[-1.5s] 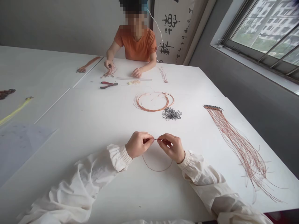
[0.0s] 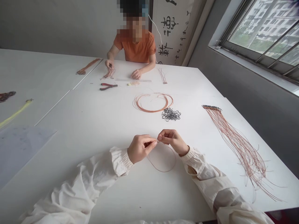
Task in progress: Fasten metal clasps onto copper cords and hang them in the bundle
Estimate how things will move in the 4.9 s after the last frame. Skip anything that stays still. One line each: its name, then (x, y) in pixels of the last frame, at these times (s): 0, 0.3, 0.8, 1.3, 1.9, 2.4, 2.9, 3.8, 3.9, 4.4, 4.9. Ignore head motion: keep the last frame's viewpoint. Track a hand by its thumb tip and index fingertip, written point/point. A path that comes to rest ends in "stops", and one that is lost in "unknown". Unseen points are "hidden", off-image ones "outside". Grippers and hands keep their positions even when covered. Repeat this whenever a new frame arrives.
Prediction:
copper cord: (164, 172) (162, 169) (160, 166) (161, 168) (160, 167) (162, 166) (163, 160) (164, 165) (163, 164) (167, 162) (161, 161)
dark metal hook clasp: (158, 141) (155, 136) (155, 136) (155, 135) (156, 137) (157, 139) (155, 133) (155, 135) (155, 134) (158, 141) (155, 135)
left hand: (156, 143)/(156, 148) (154, 137)/(155, 141) (156, 141)/(156, 146) (155, 138)/(155, 142) (156, 139)/(157, 144) (158, 141)/(158, 143) (153, 135)/(153, 140) (154, 137)/(154, 142) (153, 136)/(154, 141) (157, 143)/(157, 149) (154, 137)/(154, 142)

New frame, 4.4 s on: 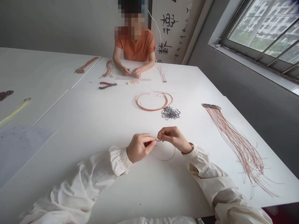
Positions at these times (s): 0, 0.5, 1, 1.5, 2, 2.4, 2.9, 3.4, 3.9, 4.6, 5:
copper cord: (166, 161) (161, 159) (166, 162) (161, 156) (168, 154) (161, 154) (170, 148) (156, 133) (152, 135) (153, 141) (149, 148)
dark metal hook clasp: (158, 140) (154, 133) (158, 141) (154, 133) (159, 141) (155, 133) (159, 141) (148, 123) (135, 111) (155, 136) (154, 138)
left hand: (157, 141)/(157, 147) (153, 135)/(154, 140) (157, 142)/(157, 148) (153, 135)/(153, 140) (157, 142)/(157, 149) (154, 135)/(154, 140) (158, 142)/(158, 148) (147, 125)/(148, 128) (134, 113)/(136, 117) (155, 137)/(156, 141) (152, 131)/(154, 138)
right hand: (160, 137)/(159, 139) (158, 140)/(156, 142) (160, 138)/(160, 140) (158, 141)/(156, 143) (159, 137)/(159, 139) (158, 141)/(156, 143) (159, 138)/(160, 140) (160, 139)/(160, 141) (159, 144)/(158, 146) (160, 136)/(159, 139) (158, 138)/(159, 141)

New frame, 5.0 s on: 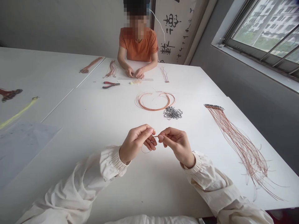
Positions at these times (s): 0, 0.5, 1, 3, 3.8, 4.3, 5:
copper cord: (150, 147) (147, 162) (148, 162) (183, 152) (170, 157) (174, 160) (173, 159)
dark metal hook clasp: (156, 137) hidden hidden (151, 126) (156, 137) (157, 140) hidden
left hand: (154, 130)/(155, 137) (157, 137)/(157, 144) (158, 139)/(159, 143) (150, 127)/(150, 132) (156, 136)/(157, 137) (155, 140)/(157, 144) (155, 139)/(161, 136)
right hand: (160, 137)/(160, 140) (161, 138)/(161, 140) (161, 139)/(162, 141) (236, 155)/(231, 153) (163, 134)/(163, 138) (160, 142)/(163, 145) (162, 137)/(165, 142)

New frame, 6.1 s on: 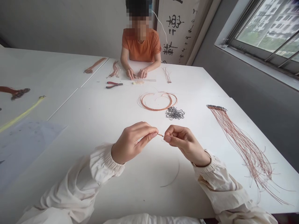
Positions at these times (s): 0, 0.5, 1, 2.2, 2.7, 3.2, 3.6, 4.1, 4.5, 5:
copper cord: (178, 168) (171, 161) (176, 162) (171, 141) (221, 210) outside (226, 126) (218, 117) hidden hidden
dark metal hook clasp: (160, 135) (159, 137) hidden (169, 124) hidden hidden hidden hidden hidden hidden
left hand: (155, 135)/(160, 135) (154, 137)/(161, 138) (155, 139)/(161, 141) (174, 154)/(178, 148) (197, 200)/(196, 204) (180, 179)/(182, 182) (179, 179)/(181, 183) (178, 181)/(182, 184) (180, 183)/(185, 186) (181, 185)/(186, 186)
right hand: (166, 138)/(168, 141) (167, 142)/(168, 144) (163, 140)/(164, 145) (172, 130)/(171, 133) unknown

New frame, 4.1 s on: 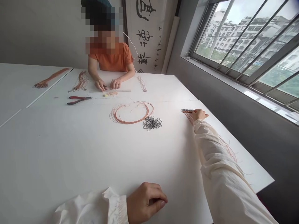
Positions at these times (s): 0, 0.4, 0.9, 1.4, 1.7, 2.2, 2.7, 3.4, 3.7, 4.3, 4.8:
copper cord: hidden hidden hidden (134, 94) (134, 88) (135, 94) (138, 112) (78, 145) (86, 142) (81, 148) (81, 151)
dark metal hook clasp: hidden hidden hidden hidden hidden hidden hidden hidden hidden (146, 134) (140, 144)
left hand: (164, 205)/(169, 208) (167, 208)/(172, 208) (168, 209)/(173, 209) (169, 207)/(173, 206) (160, 175)/(162, 167) (144, 148)/(143, 123) (93, 169)/(101, 178) (136, 143)/(139, 144) (137, 140)/(138, 142) (137, 140)/(139, 141) (138, 140)/(140, 141)
right hand: (193, 111)/(192, 114) (166, 106)/(165, 106) (135, 112)/(134, 113) (135, 83)/(135, 86) (154, 34)/(155, 44) (188, 54)/(180, 64) (186, 73)/(189, 80) (139, 134)/(140, 137) (150, 131)/(149, 130) (150, 134)/(146, 131) (143, 142)/(142, 141)

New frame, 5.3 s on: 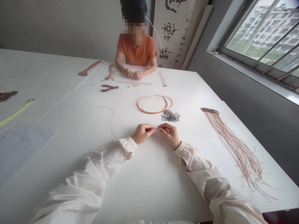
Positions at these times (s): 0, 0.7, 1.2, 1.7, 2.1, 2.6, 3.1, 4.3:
copper cord: (113, 129) (114, 129) (115, 130) (114, 130) (114, 129) (119, 130) (166, 151) (137, 154)
dark metal hook clasp: (157, 129) (156, 132) (158, 133) (158, 130) (158, 130) (161, 125) (165, 121) (157, 130)
left hand: (156, 130)/(157, 132) (155, 135)/(154, 137) (158, 134)/(157, 137) (156, 132)/(155, 135) (156, 132)/(155, 135) (165, 136)/(168, 137) unknown
right hand: (159, 129)/(159, 128) (160, 130)/(159, 132) (159, 132)/(158, 134) (160, 130)/(160, 132) (161, 130)/(161, 131) (159, 127)/(151, 133) (168, 121)/(166, 116) (158, 135)/(155, 127)

